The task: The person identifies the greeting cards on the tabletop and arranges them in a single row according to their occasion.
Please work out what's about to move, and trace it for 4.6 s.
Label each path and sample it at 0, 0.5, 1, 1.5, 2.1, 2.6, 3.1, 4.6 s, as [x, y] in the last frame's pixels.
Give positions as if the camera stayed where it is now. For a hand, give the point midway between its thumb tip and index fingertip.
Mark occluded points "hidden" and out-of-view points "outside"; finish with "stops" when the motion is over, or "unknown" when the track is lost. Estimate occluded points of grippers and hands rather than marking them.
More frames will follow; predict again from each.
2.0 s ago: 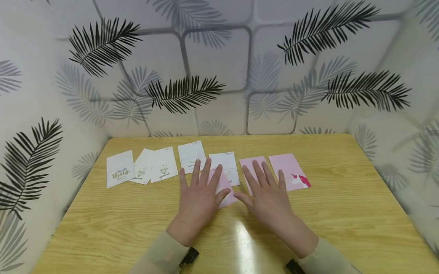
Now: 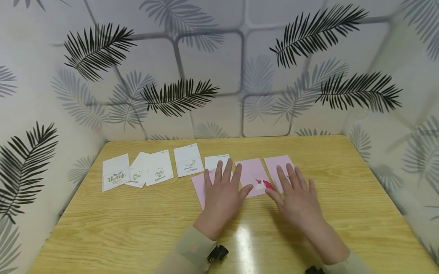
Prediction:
left hand: [245, 172] [258, 174] [266, 174] [270, 174] [271, 177] stops

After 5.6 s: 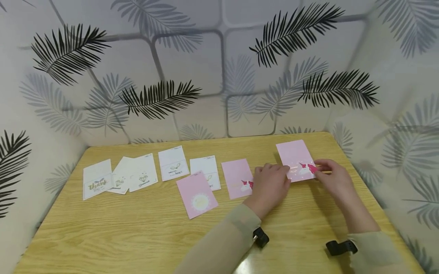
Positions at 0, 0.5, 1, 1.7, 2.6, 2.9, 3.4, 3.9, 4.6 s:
pink unicorn greeting card: [297, 161] [305, 159] [309, 159] stops
left hand: [285, 171] [292, 172] [297, 172] [299, 171] [305, 171] [305, 171] [306, 171] [296, 166] [249, 167]
right hand: [308, 164] [316, 163] [319, 164] [320, 165] [320, 166] [320, 166] [320, 166] [320, 166] [290, 165]

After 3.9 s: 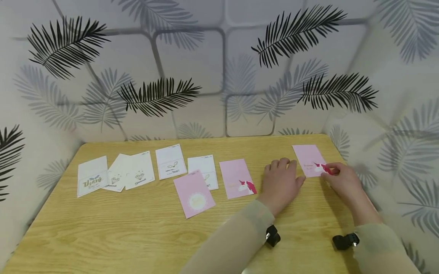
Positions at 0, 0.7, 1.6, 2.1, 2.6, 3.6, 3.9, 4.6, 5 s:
pink unicorn greeting card: [237, 178] [237, 178] [237, 178] [237, 178] [236, 178] [238, 176] [238, 175] [239, 168] [245, 167]
left hand: [294, 168] [248, 168] [227, 178] [227, 179] [227, 181] [227, 181] [227, 180] [229, 175] [235, 177]
right hand: [318, 168] [288, 167] [252, 172] [248, 174] [247, 175] [248, 174] [248, 174] [251, 167] [257, 167]

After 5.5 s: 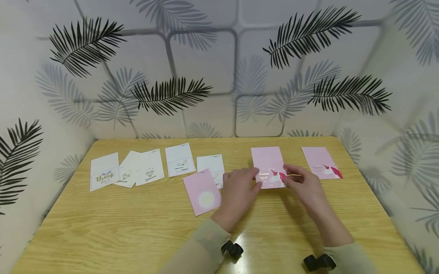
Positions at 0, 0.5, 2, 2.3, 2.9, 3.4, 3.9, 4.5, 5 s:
pink unicorn greeting card: [269, 167] [278, 165] [293, 162] stops
left hand: [258, 176] [268, 173] [284, 170] [284, 169] [285, 172] [285, 172] [285, 171] [284, 168] [272, 165]
right hand: [279, 169] [287, 171] [300, 167] [299, 168] [298, 172] [298, 172] [298, 172] [305, 164] [298, 160]

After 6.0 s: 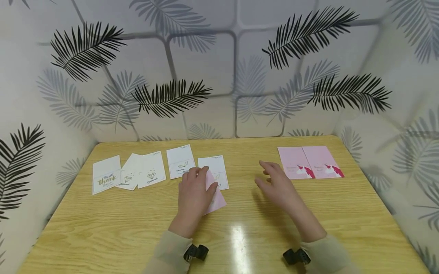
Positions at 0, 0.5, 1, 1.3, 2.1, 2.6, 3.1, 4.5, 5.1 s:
pink greeting card with white circle: [206, 192] [206, 192] [206, 192] [205, 193] [204, 194] [204, 194] [204, 194] [215, 186] [230, 170]
left hand: [214, 173] [196, 176] [195, 179] [196, 181] [195, 182] [195, 182] [195, 182] [198, 170] [219, 175]
right hand: [256, 167] [239, 173] [229, 178] [226, 181] [222, 189] [222, 191] [222, 192] [231, 181] [245, 171]

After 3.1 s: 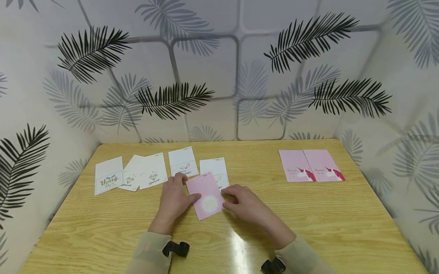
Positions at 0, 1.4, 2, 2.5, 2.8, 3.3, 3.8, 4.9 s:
pink greeting card with white circle: [205, 196] [217, 188] [232, 172] [248, 164] [256, 162] [265, 160] [269, 162] [269, 165]
left hand: [196, 184] [200, 171] [221, 177] [236, 172] [244, 169] [252, 167] [255, 167] [259, 170]
right hand: [224, 193] [232, 183] [247, 173] [261, 166] [268, 164] [277, 164] [279, 166] [277, 173]

